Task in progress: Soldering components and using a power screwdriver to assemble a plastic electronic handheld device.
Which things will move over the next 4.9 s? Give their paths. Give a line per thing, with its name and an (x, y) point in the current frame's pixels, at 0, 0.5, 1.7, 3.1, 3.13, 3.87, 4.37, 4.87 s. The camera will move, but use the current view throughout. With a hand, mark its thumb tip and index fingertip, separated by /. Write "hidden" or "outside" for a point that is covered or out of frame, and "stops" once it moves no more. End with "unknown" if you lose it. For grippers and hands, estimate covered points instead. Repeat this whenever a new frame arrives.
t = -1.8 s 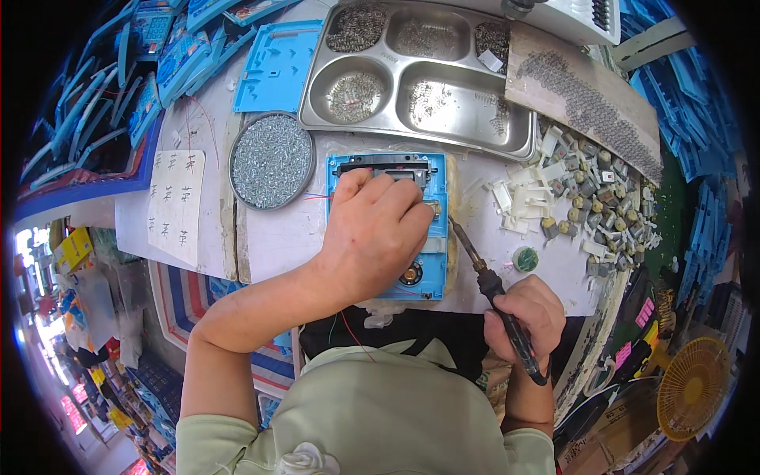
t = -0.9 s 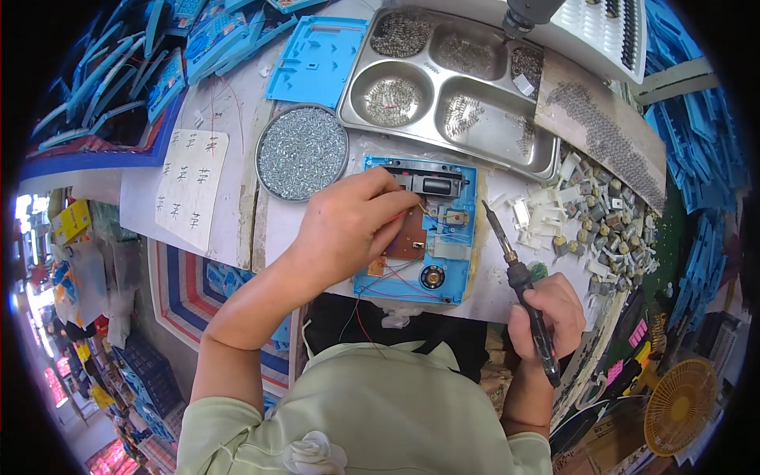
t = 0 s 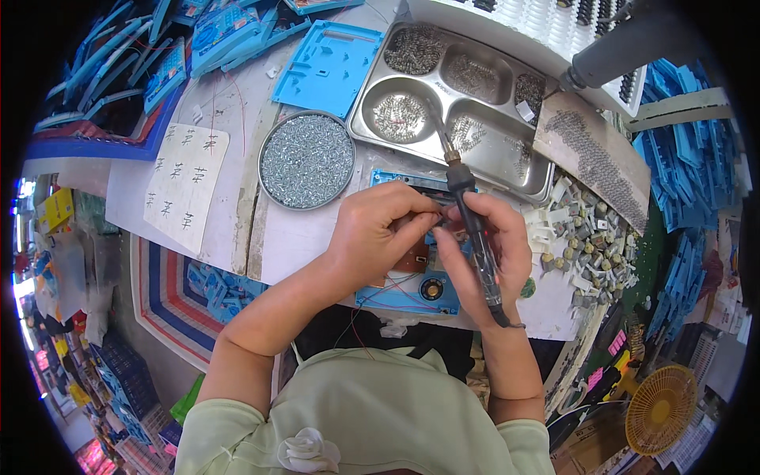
black soldering iron: (467, 204) (464, 200) (477, 201) (487, 294) (486, 294) (484, 289) stops
left hand: (425, 219)/(430, 209) (427, 224)/(427, 215) (426, 226)/(424, 222) (421, 222)/(416, 216) stops
right hand: (438, 232)/(463, 198) (438, 223)/(458, 193) (443, 223)/(473, 190) (473, 302)/(493, 291) (472, 301)/(491, 291) (471, 294)/(487, 286) (473, 297)/(489, 288) (477, 296)/(493, 285)

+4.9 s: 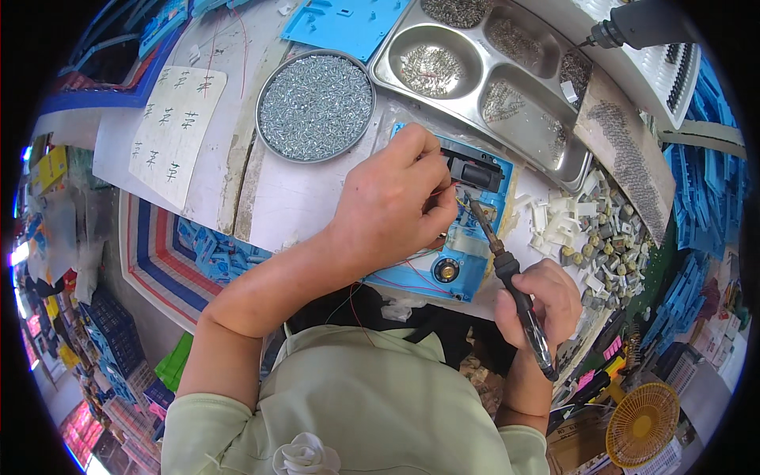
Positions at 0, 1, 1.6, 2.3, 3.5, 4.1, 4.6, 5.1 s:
black soldering iron: (513, 281) (508, 272) (520, 283) (539, 298) (520, 241) (519, 228) (531, 334) (507, 331)
thin red wire: (457, 183) (456, 183) (446, 186) (443, 187) (430, 181) stops
left hand: (441, 191)/(438, 185) (443, 190)/(439, 183) (440, 191)/(437, 182) (445, 200)/(442, 186) (462, 233)/(462, 223) (462, 237)/(467, 228) (437, 256)/(446, 251) (438, 257)/(447, 252)
right hand: (496, 286)/(519, 277) (494, 273)/(513, 264) (504, 288)/(526, 278) (524, 304)/(549, 295) (485, 258)/(515, 228) (487, 239)/(509, 208) (518, 343)/(539, 325) (492, 336)/(507, 320)

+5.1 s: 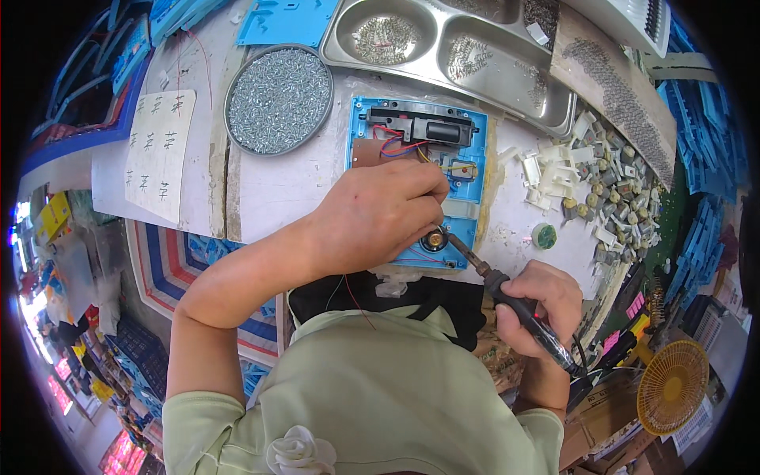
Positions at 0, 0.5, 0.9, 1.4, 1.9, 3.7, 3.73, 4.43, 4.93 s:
black soldering iron: (509, 297) (508, 297) (513, 292) (543, 297) (543, 296) (515, 292) (515, 291) (545, 306) (613, 329)
right hand: (495, 304)/(507, 285) (495, 304)/(507, 285) (499, 297)/(511, 274) (539, 307)/(551, 284) (537, 308)/(552, 283) (501, 298)/(515, 278) (501, 298)/(515, 278) (530, 312)/(549, 291) (620, 344)/(623, 331)

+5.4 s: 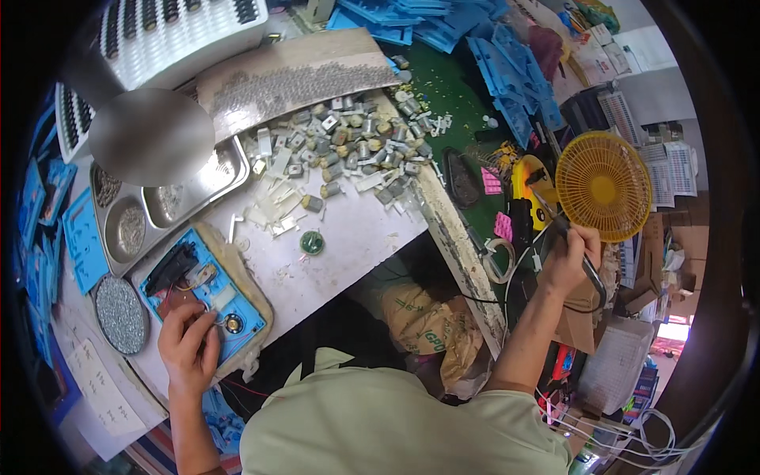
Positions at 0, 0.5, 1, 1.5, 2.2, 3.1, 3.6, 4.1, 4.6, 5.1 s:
black soldering iron: (572, 240) hidden hidden hidden (501, 206) hidden hidden hidden hidden hidden
blue plastic back cover: hidden hidden hidden hidden hidden (440, 18) (403, 65) (105, 301) (201, 295) (197, 299)
left hand: (211, 331)/(210, 315) (217, 327)/(216, 313) (221, 326)/(215, 310) (227, 304)/(210, 278) (222, 308)/(210, 280) (194, 273)/(185, 266) (188, 275)/(172, 249) (111, 337)/(108, 294) (203, 323)/(152, 290) (198, 336)/(158, 310)
right hand: (574, 227)/(573, 227) (480, 209)/(470, 192) (219, 266)/(233, 255) (225, 258)/(237, 253) (220, 267)/(235, 259) (467, 28)/(472, 35) (486, 102)/(486, 84) (158, 209)/(143, 130) (253, 289)/(234, 248) (246, 297)/(216, 265)

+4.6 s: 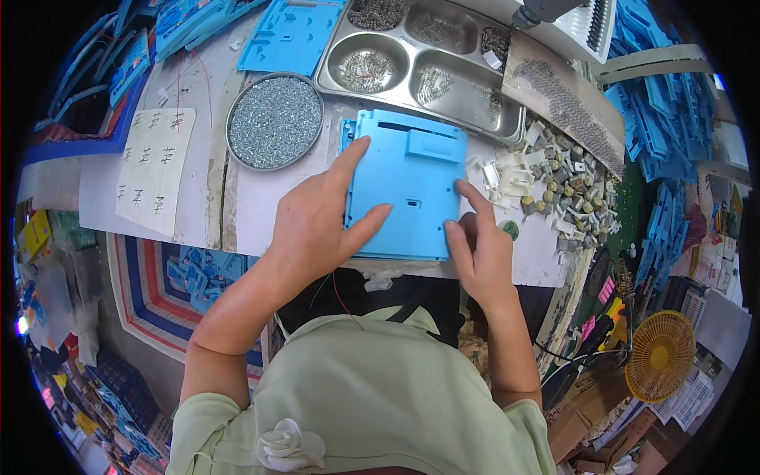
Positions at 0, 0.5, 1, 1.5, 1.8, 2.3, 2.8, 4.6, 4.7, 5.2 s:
blue plastic back cover: (406, 188) (396, 186) stops
left hand: (377, 209)/(361, 137) (355, 215)/(336, 156) (346, 224)/(342, 186) (277, 129)/(272, 129) (271, 121)/(260, 127) (357, 141)/(340, 139) (326, 140)/(307, 133) (277, 141)/(267, 120) (260, 137)/(250, 119) (263, 131)/(254, 131)
right hand: (447, 224)/(462, 181) (437, 225)/(440, 179) (439, 234)/(429, 185) (307, 110)/(306, 103) (279, 103)/(292, 92) (456, 125)/(458, 119) (443, 138)/(451, 137) (445, 199)/(446, 183) (437, 200)/(436, 182) (482, 181)/(485, 157)

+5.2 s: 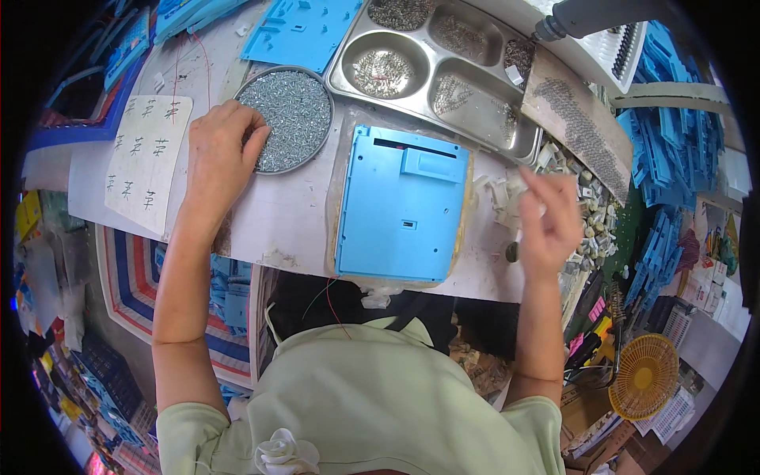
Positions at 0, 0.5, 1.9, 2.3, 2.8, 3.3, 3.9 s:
gray power screwdriver: (600, 13) (600, 13) (594, 267) (600, 334) (541, 371) (538, 351) (587, 250)
left hand: (265, 129)/(255, 128) (266, 121)/(250, 132) (299, 130)/(293, 110) (282, 117)/(276, 113) (399, 252)/(400, 248) stops
right hand: (493, 204)/(500, 181) (444, 224)/(455, 212) (579, 313)/(549, 229) (575, 363)/(567, 299) (464, 365)/(486, 336) (445, 346)/(474, 317) (516, 256)/(531, 229)

